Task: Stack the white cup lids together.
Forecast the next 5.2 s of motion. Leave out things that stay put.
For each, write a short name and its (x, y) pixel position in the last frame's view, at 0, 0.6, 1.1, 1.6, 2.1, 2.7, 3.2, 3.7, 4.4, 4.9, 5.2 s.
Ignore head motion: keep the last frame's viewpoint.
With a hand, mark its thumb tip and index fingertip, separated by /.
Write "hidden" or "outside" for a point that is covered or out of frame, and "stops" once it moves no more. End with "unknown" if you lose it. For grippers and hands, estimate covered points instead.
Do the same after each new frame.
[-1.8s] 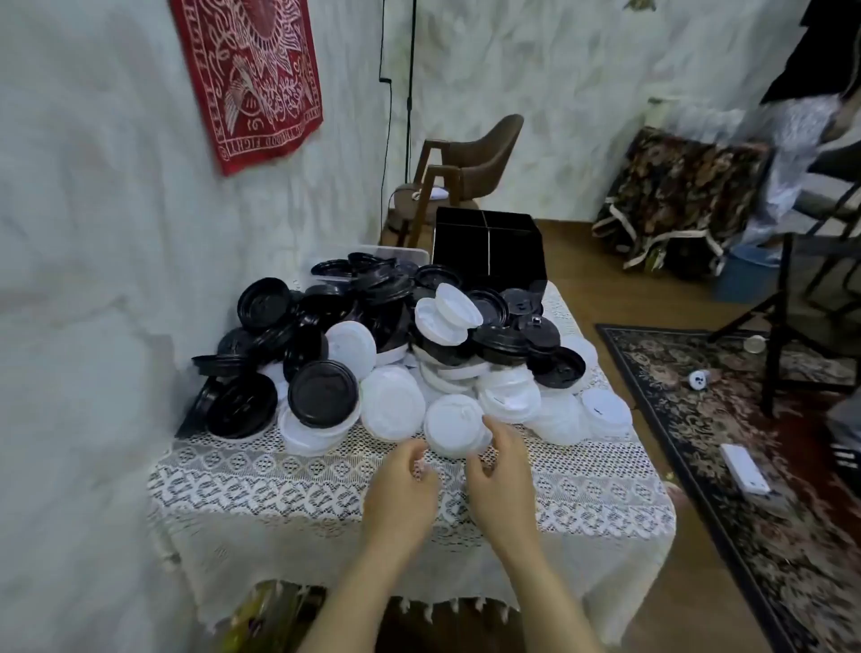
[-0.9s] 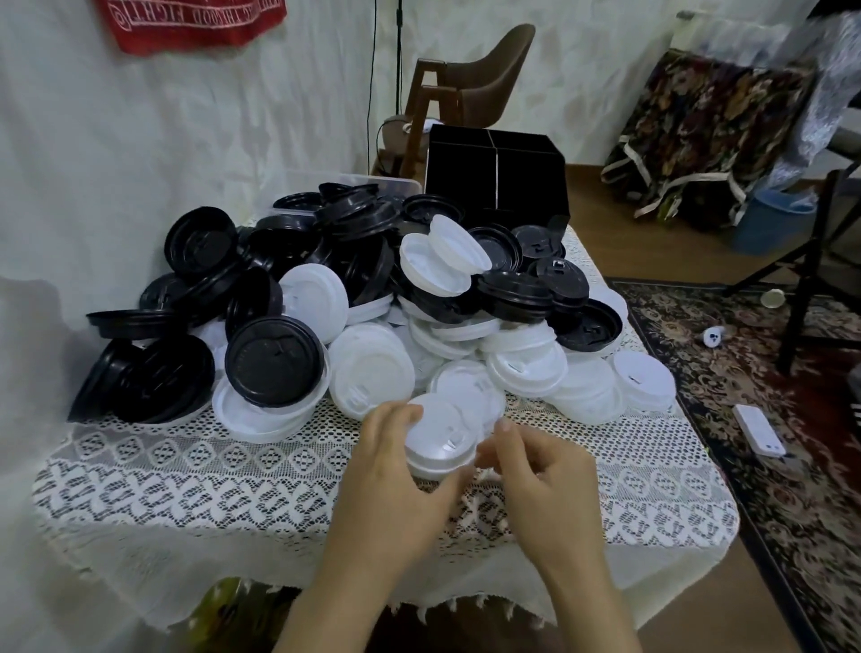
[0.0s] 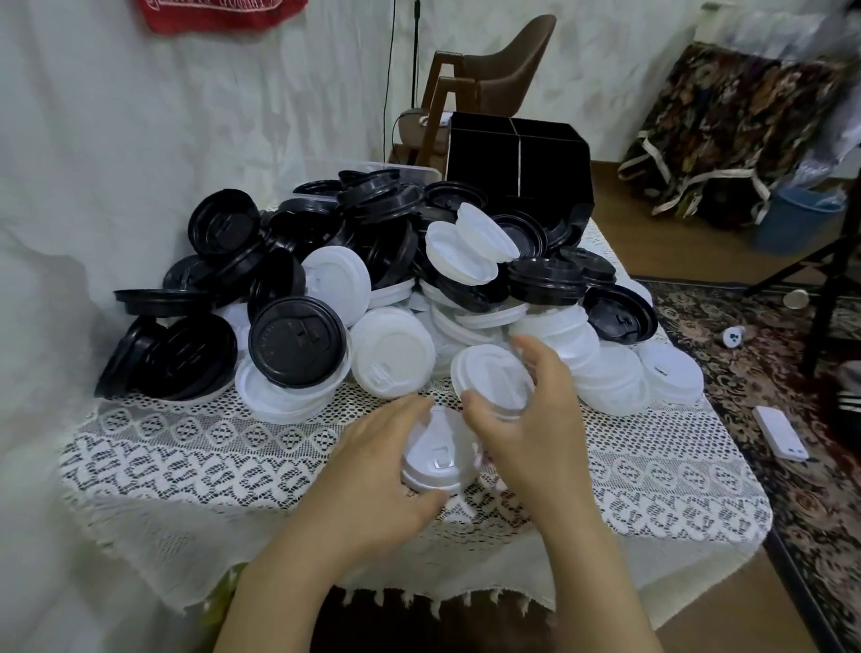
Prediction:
white cup lid stack: (439, 451) (433, 467) (439, 452) (459, 435) (464, 431) (474, 428) (484, 424) (482, 426) (469, 444) (472, 435) (471, 433)
white cup lid: (492, 380) (437, 406) (515, 398) (495, 411) (472, 416) hidden hidden hidden hidden hidden hidden
white cup lid: (609, 373) (609, 373) (609, 373) (609, 373) (609, 373) (609, 373) (595, 372) (611, 399) (476, 402) (472, 420) (472, 419)
left hand: (454, 479)/(434, 378) (393, 379)/(397, 348) (453, 487)/(436, 384) (482, 454)/(470, 358) (460, 456)/(463, 365) (489, 453)/(470, 366) (496, 453)/(467, 366) (495, 458)/(468, 368) (469, 466)/(469, 361) (380, 393)/(398, 359) (389, 395)/(410, 307)
right hand: (461, 397)/(508, 336) (429, 467)/(448, 343) (486, 421)/(508, 352) (465, 430)/(483, 375) (434, 443)/(455, 384) (476, 411)/(482, 369) (557, 384)/(618, 343) (578, 411)/(650, 357) (464, 450)/(485, 365) (474, 465)/(471, 381) (474, 464)/(471, 380)

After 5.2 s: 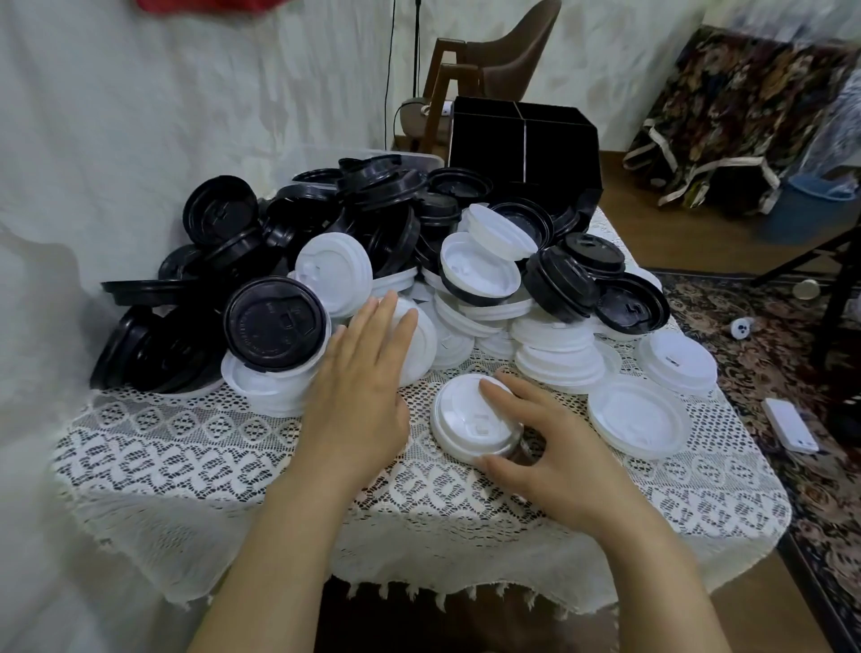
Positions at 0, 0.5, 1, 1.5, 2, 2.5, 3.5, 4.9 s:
white cup lid stack: (476, 425) (475, 423) (486, 426) (491, 422) (479, 420) (482, 420) (481, 420) (458, 425)
white cup lid: (402, 342) (405, 352) (456, 386) (487, 408) (480, 409) hidden hidden hidden
white cup lid: (638, 415) (638, 415) (638, 415) (638, 415) (638, 415) (629, 409) (643, 417) (550, 465)
left hand: (391, 386)/(411, 295) (426, 380)/(393, 293) (488, 408)/(442, 322) (520, 436)/(479, 352) (493, 463)/(479, 369) (486, 459)/(477, 364) (498, 460)/(467, 358) (469, 466)/(446, 355)
right hand: (479, 458)/(476, 371) (475, 456)/(476, 370) (471, 461)/(484, 360) (485, 468)/(490, 364) (467, 460)/(482, 364) (582, 435)/(627, 374) (632, 423)/(640, 441) (531, 516)/(532, 401)

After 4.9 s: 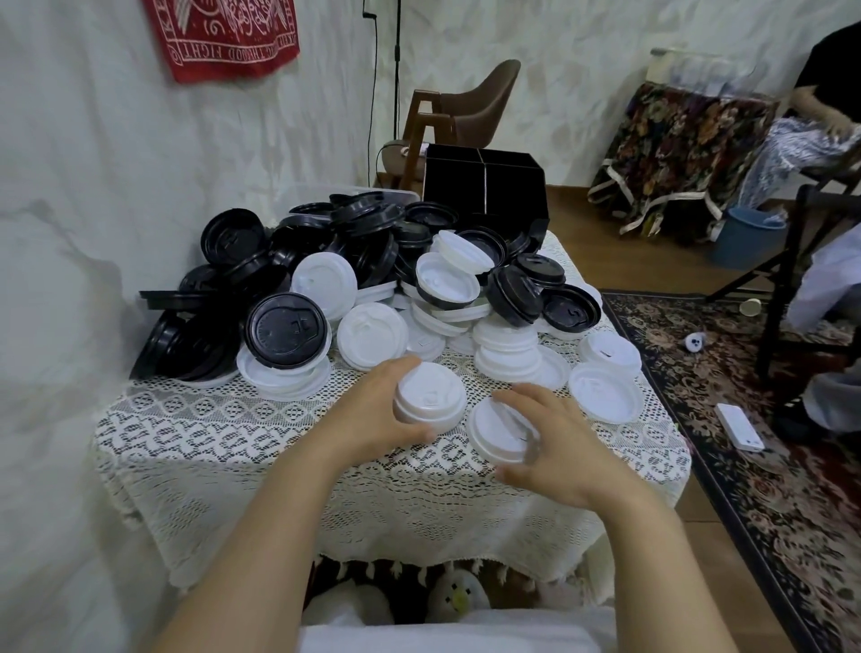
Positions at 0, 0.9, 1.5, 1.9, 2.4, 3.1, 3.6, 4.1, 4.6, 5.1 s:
white cup lid stack: (430, 403) (429, 407) (429, 403) (449, 404) (452, 406) (460, 406) (466, 406) (459, 407) (434, 405) (435, 404)
white cup lid: (503, 429) (431, 393) (430, 390) (449, 392) (451, 396) hidden hidden hidden hidden hidden
white cup lid: (371, 335) (371, 335) (371, 335) (389, 342) (384, 391) (427, 367) (459, 391) (457, 393) hidden hidden
left hand: (440, 433)/(421, 349) (371, 392)/(395, 348) (360, 362)/(396, 297) (408, 363)/(391, 294) (402, 436)/(375, 339) (455, 378)/(403, 326) (489, 393)/(444, 349) (478, 423)/(450, 348) (442, 433)/(442, 359) (444, 432)/(442, 359)
right hand: (489, 469)/(489, 383) (401, 416)/(421, 355) (411, 421)/(421, 358) (423, 432)/(436, 357) (428, 442)/(438, 363) (427, 441)/(463, 346) (462, 446)/(464, 354) (448, 444)/(453, 361) (479, 391)/(494, 343) (589, 383)/(601, 406)

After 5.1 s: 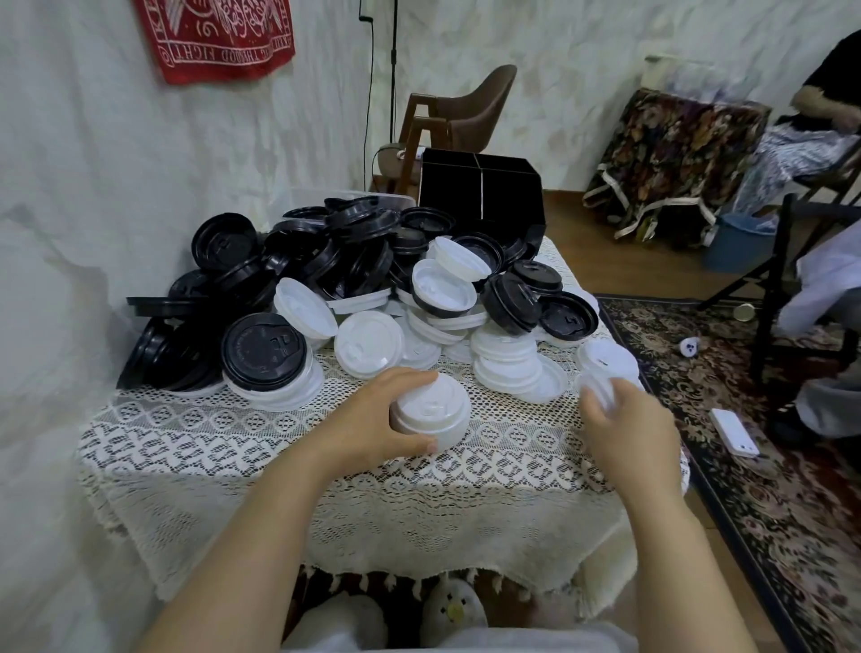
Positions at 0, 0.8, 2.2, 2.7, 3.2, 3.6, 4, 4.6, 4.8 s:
white cup lid: (599, 393) (527, 427) (423, 402) (425, 400) (425, 398) (425, 399) hidden hidden hidden
white cup lid: (369, 343) (369, 343) (369, 343) (369, 343) (374, 341) (383, 333) (436, 391) (438, 400) (439, 403)
left hand: (440, 443)/(438, 368) (441, 449)/(439, 366) (425, 442)/(432, 370) (383, 381)/(376, 319) (391, 367)/(360, 305) (412, 353)/(355, 285) (473, 401)/(425, 337) (472, 424)/(443, 353) (470, 433)/(440, 354)
right hand: (587, 393)/(599, 417) (487, 437)/(555, 395) (413, 411)/(409, 368) (411, 413)/(408, 370) (410, 414)/(407, 369) (405, 418)/(433, 347) (479, 410)/(460, 345) (447, 384)/(432, 364) (442, 383)/(423, 403)

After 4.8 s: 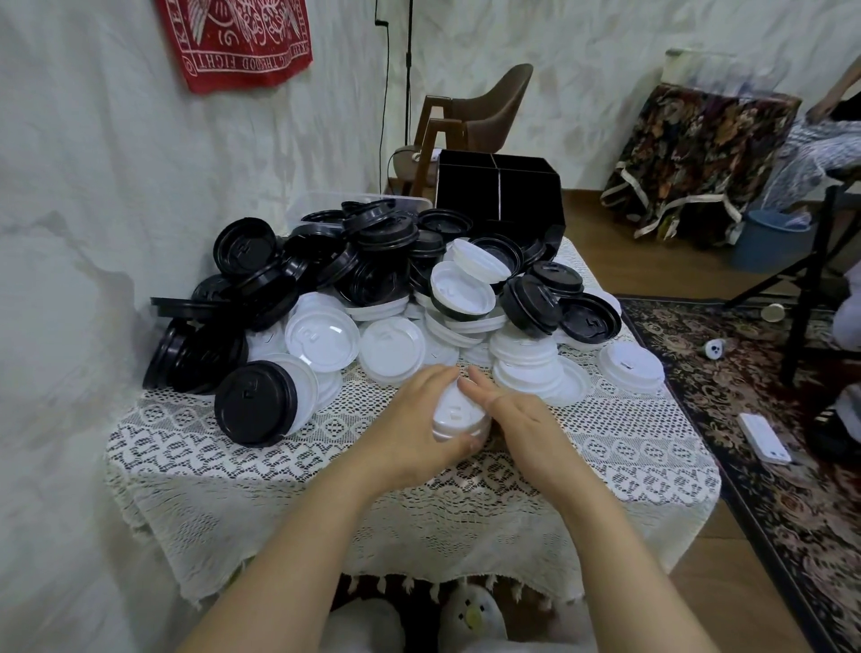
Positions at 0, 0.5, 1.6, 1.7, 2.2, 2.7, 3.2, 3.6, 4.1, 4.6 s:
white cup lid: (631, 366) (627, 364) (483, 374) (459, 394) (449, 399) hidden hidden hidden hidden hidden
white cup lid: (391, 347) (391, 347) (391, 347) (391, 347) (391, 347) (391, 347) (383, 354) (397, 405) (395, 410) (391, 392)
left hand: (490, 438)/(459, 357) (486, 440)/(462, 357) (486, 457)/(455, 354) (477, 454)/(438, 345) (459, 452)/(434, 351) (403, 373)/(379, 310) (408, 371)/(370, 304) (425, 422)/(389, 354) (381, 441)/(403, 361) (399, 421)/(384, 348)
right hand: (462, 387)/(442, 408) (603, 381)/(640, 348) (479, 405)/(477, 355) (461, 420)/(450, 372) (448, 428)/(439, 379) (428, 438)/(435, 381) (430, 440)/(437, 382) (454, 440)/(454, 378) stops

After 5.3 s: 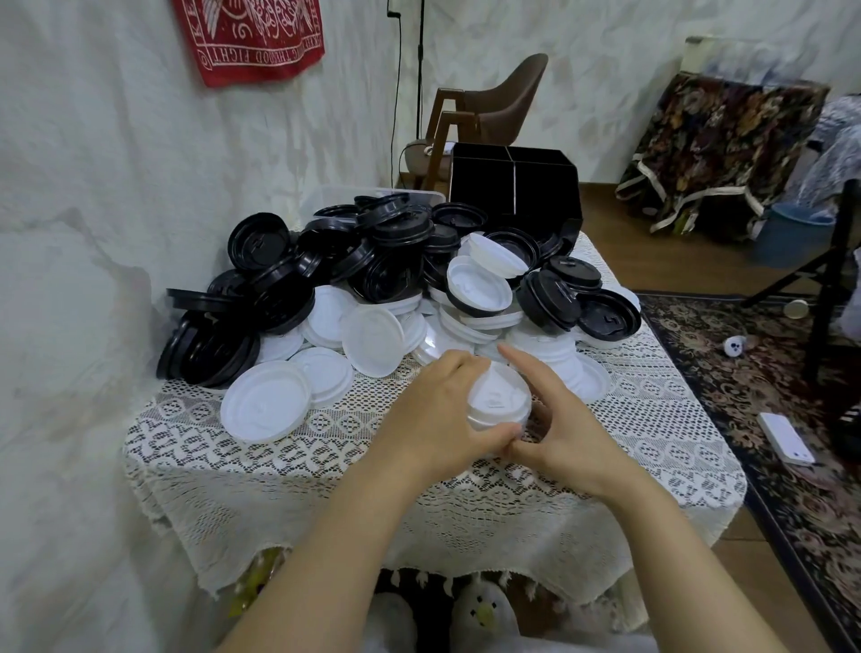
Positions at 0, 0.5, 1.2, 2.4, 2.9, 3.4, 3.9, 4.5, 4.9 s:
white cup lid stack: (496, 415) (487, 412) (476, 410) (471, 407) stops
white cup lid: (585, 380) (585, 380) hidden (610, 432) (617, 414) (640, 416) (522, 369) (469, 388) (468, 391)
left hand: (523, 419)/(491, 342) (500, 421)/(479, 348) (498, 437)/(462, 349) (489, 434)/(456, 347) (491, 433)/(457, 347) (491, 435)/(459, 349) (493, 434)/(459, 348) (476, 444)/(450, 345) (450, 412)/(453, 355)
right hand: (490, 451)/(490, 347) (468, 452)/(468, 362) (523, 399)/(509, 337) (622, 406)/(638, 374) (592, 441)/(613, 361) (597, 427)/(666, 366) (505, 410)/(518, 323) (472, 429)/(444, 368) (446, 426)/(440, 370)

